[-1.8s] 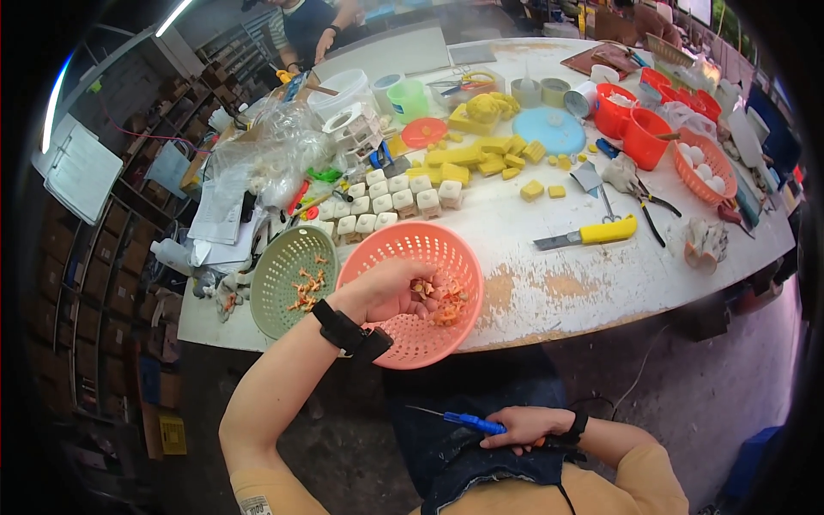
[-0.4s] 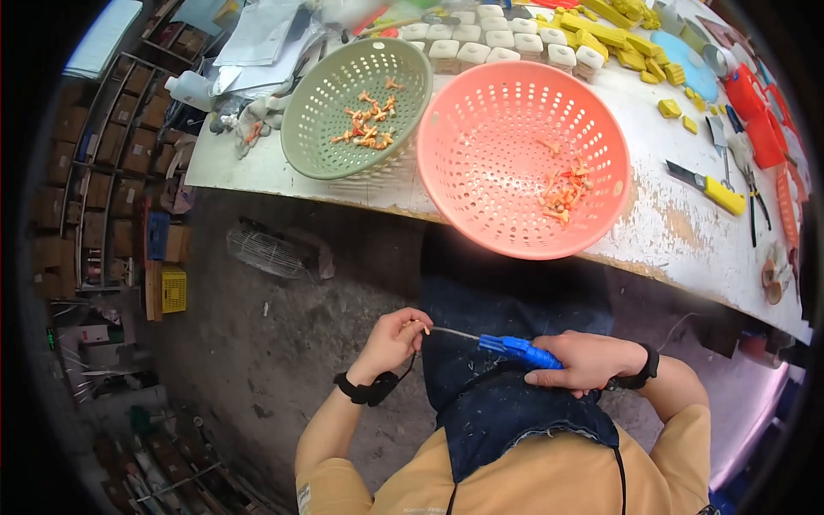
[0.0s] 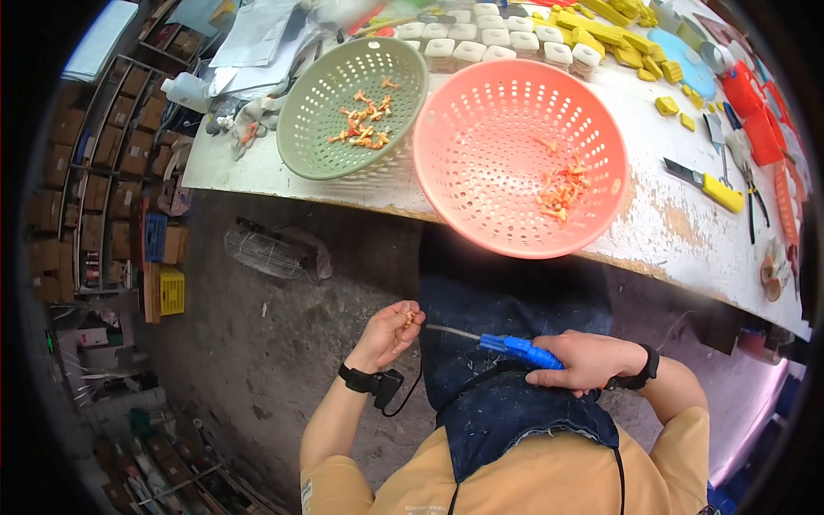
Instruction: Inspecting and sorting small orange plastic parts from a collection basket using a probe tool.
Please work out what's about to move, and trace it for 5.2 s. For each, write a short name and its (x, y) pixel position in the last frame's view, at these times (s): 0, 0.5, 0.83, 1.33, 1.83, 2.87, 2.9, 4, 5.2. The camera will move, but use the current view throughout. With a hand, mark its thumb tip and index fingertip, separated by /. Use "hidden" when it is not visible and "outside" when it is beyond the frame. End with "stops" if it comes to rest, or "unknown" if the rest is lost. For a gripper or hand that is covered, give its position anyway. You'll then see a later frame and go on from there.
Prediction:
blue air gun with thin metal probe: (512, 348) (507, 349) (507, 352) (516, 342) (519, 348) (529, 342) (529, 343) (525, 344) (547, 337)
bunch of small orange plastic parts: (409, 317) (412, 318) (415, 322) (416, 319) (336, 113) hidden hidden hidden hidden
bunch of small orange plastic parts: hidden hidden hidden hidden hidden hidden hidden (538, 160) (434, 185)
left hand: (410, 307)/(415, 311) (410, 304)/(417, 310) (426, 318)/(430, 319) (415, 312)/(420, 315) (335, 84)/(343, 89) (539, 211)/(544, 189) (542, 209)/(546, 187) (547, 176)/(555, 167) (441, 177)/(457, 168)
right hand: (530, 383)/(546, 373) (525, 380)/(541, 371) (523, 383)/(539, 372) (534, 379)/(547, 371) (532, 385)/(541, 383) (537, 377)/(549, 379) (537, 377)/(548, 379) (532, 379)/(541, 379) (553, 375)/(559, 376)

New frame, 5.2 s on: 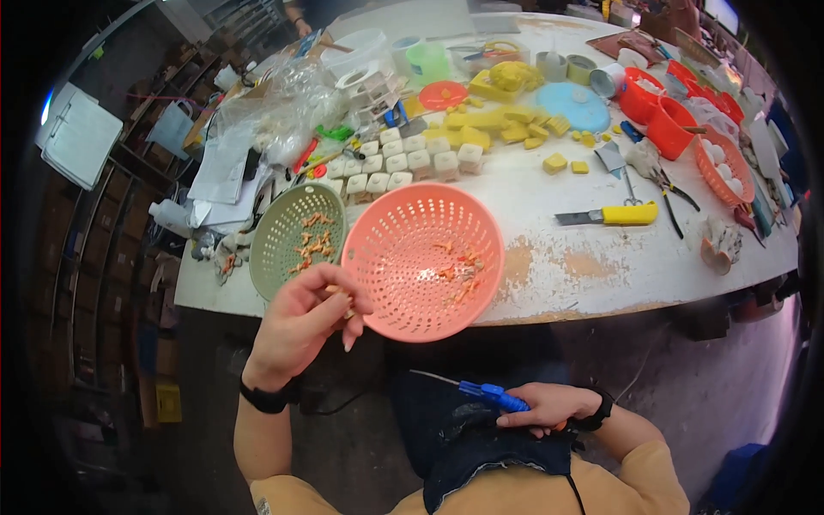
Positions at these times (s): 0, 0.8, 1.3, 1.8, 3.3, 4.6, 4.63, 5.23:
blue air gun with thin metal probe: (489, 394) (453, 404) (459, 405) (461, 401) (461, 397) (474, 393) stops
bunch of small orange plastic parts: (345, 304) (372, 395) (373, 392) (373, 394) hidden hidden hidden hidden
bunch of small orange plastic parts: hidden hidden hidden hidden hidden (441, 227) (438, 225) (385, 241)
left hand: (348, 298)/(359, 289) (380, 395)/(384, 389) (381, 391)/(386, 380) (374, 388)/(384, 382) (300, 257)/(283, 232) (449, 241)/(445, 233) (450, 239)/(445, 233) (373, 246)/(390, 238)
right hand: (500, 424)/(513, 423) (467, 429)/(481, 420) (474, 429)/(492, 421) (475, 427)/(492, 420) (473, 425)/(486, 423) (488, 421)/(499, 419) stops

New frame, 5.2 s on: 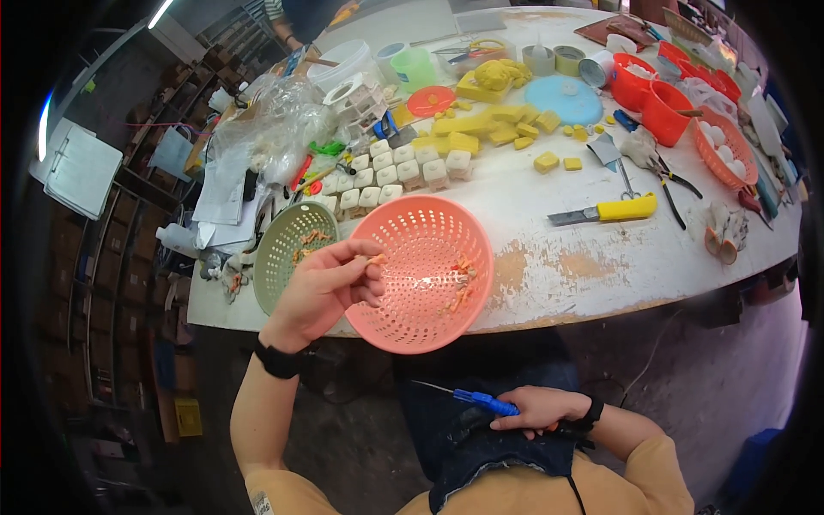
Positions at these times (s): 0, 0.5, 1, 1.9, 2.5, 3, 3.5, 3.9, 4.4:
blue air gun with thin metal probe: (482, 400) (474, 399) (471, 416) (465, 402) (474, 402) (479, 402) (477, 406) (477, 408) (468, 410)
bunch of small orange plastic parts: (375, 260) (366, 398) (394, 408) (303, 331) hidden hidden hidden hidden hidden
bunch of small orange plastic parts: hidden hidden hidden hidden hidden hidden (434, 256) (405, 260) (372, 394)
left hand: (363, 266)/(380, 257) (358, 393)/(365, 393) (394, 399)/(398, 393) (307, 321)/(311, 306) (452, 290)/(463, 255) (462, 286)/(461, 269) (447, 266)/(452, 268) (418, 265)/(431, 264) (378, 394)/(388, 392)
right hand: (493, 427)/(506, 424) (485, 426)/(502, 422) (484, 438)/(501, 429) (475, 430)/(490, 428) (487, 429)/(501, 426) (491, 429)/(505, 426) (489, 432)/(503, 428) (488, 433)/(501, 429) (481, 433)/(500, 430)

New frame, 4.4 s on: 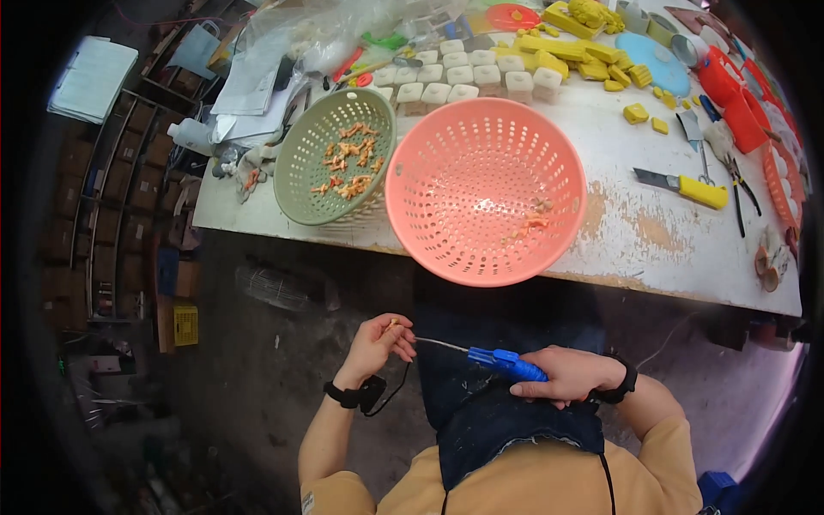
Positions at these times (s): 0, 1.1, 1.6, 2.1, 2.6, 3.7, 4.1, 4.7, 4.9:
bunch of small orange plastic parts: hidden hidden hidden hidden (527, 208) (476, 186) (367, 307) (394, 333) (394, 328)
left hand: (399, 325)/(409, 324) (402, 321)/(413, 319) (350, 162)/(330, 135) (488, 229)/(495, 217) (522, 217)/(529, 195) (475, 162)/(485, 177) (366, 296)/(378, 301) (395, 320)/(407, 324) (396, 314)/(408, 318)

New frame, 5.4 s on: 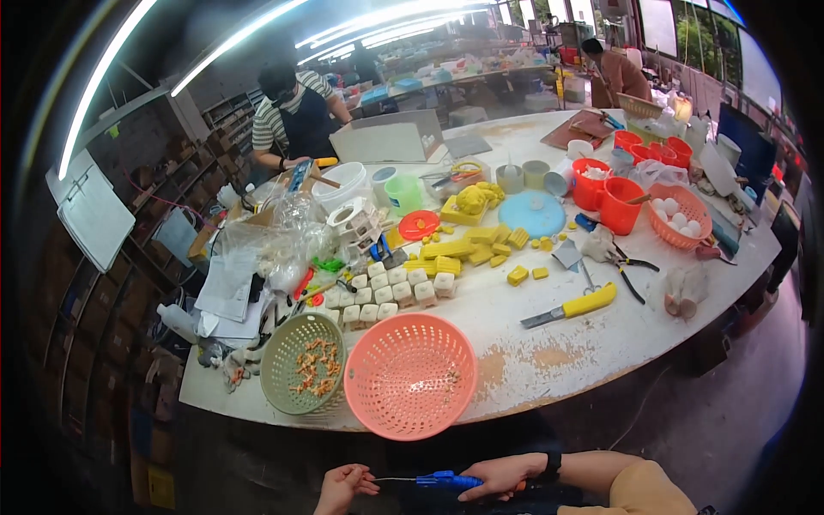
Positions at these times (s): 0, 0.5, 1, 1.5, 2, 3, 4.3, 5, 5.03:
blue air gun with thin metal probe: (444, 479) (456, 479) (465, 480) stops
bunch of small orange plastic parts: hidden hidden hidden hidden hidden (416, 370) (435, 381) (333, 379) (322, 389)
left hand: (355, 464)/(364, 467) (308, 360)/(292, 341) (439, 396)/(448, 367) (446, 385)/(450, 373) (451, 386)/(452, 375) (424, 366)/(426, 368) (436, 387)/(436, 384) (335, 380)/(337, 378) (316, 391)/(318, 388)
right hand: (459, 501)/(472, 500) (472, 499)/(483, 501) (478, 499)/(492, 499) stops

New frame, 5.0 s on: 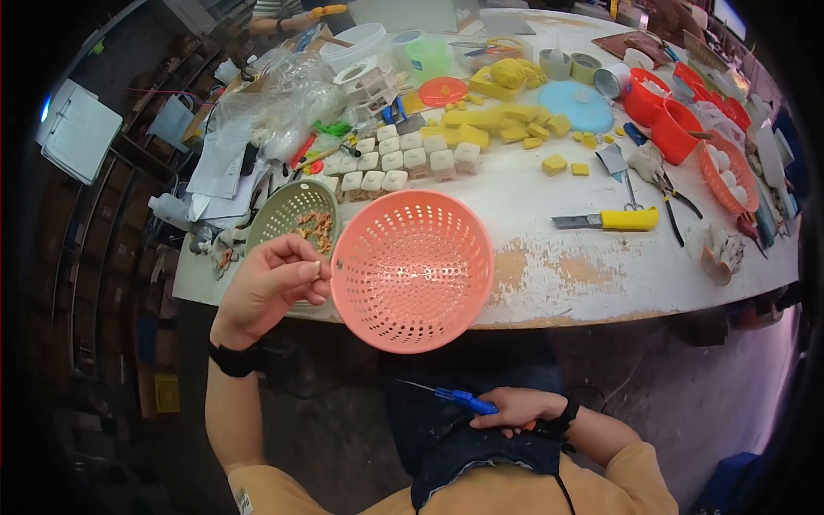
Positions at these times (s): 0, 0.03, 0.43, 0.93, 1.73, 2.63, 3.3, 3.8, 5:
blue air gun with thin metal probe: (461, 398) (463, 398) (459, 402) (444, 413) (440, 410) (458, 401) (473, 394) (467, 393) (382, 426)
pink perforated plastic basket: (412, 272) (412, 272) (412, 272) (412, 272) (412, 272) (412, 272) (406, 273) (306, 419) (337, 416)
bunch of small orange plastic parts: (318, 267) (303, 279) (347, 393) (373, 404) (370, 400) hidden hidden hidden hidden
left hand: (319, 268)/(323, 265) (295, 282)/(299, 278) (339, 392)/(345, 385) (369, 399)/(376, 394) (365, 393)/(373, 389) (288, 236)/(285, 222) (363, 319)/(384, 333) (311, 459)/(321, 447) (343, 376)/(349, 370)
right hand: (472, 425)/(486, 424) (473, 424)/(487, 423) (471, 427)/(484, 426) (459, 436)/(477, 429) (455, 433)/(472, 426) (467, 429)/(482, 429) (482, 422)/(490, 425) (472, 417)/(486, 420) (398, 435)/(417, 431)

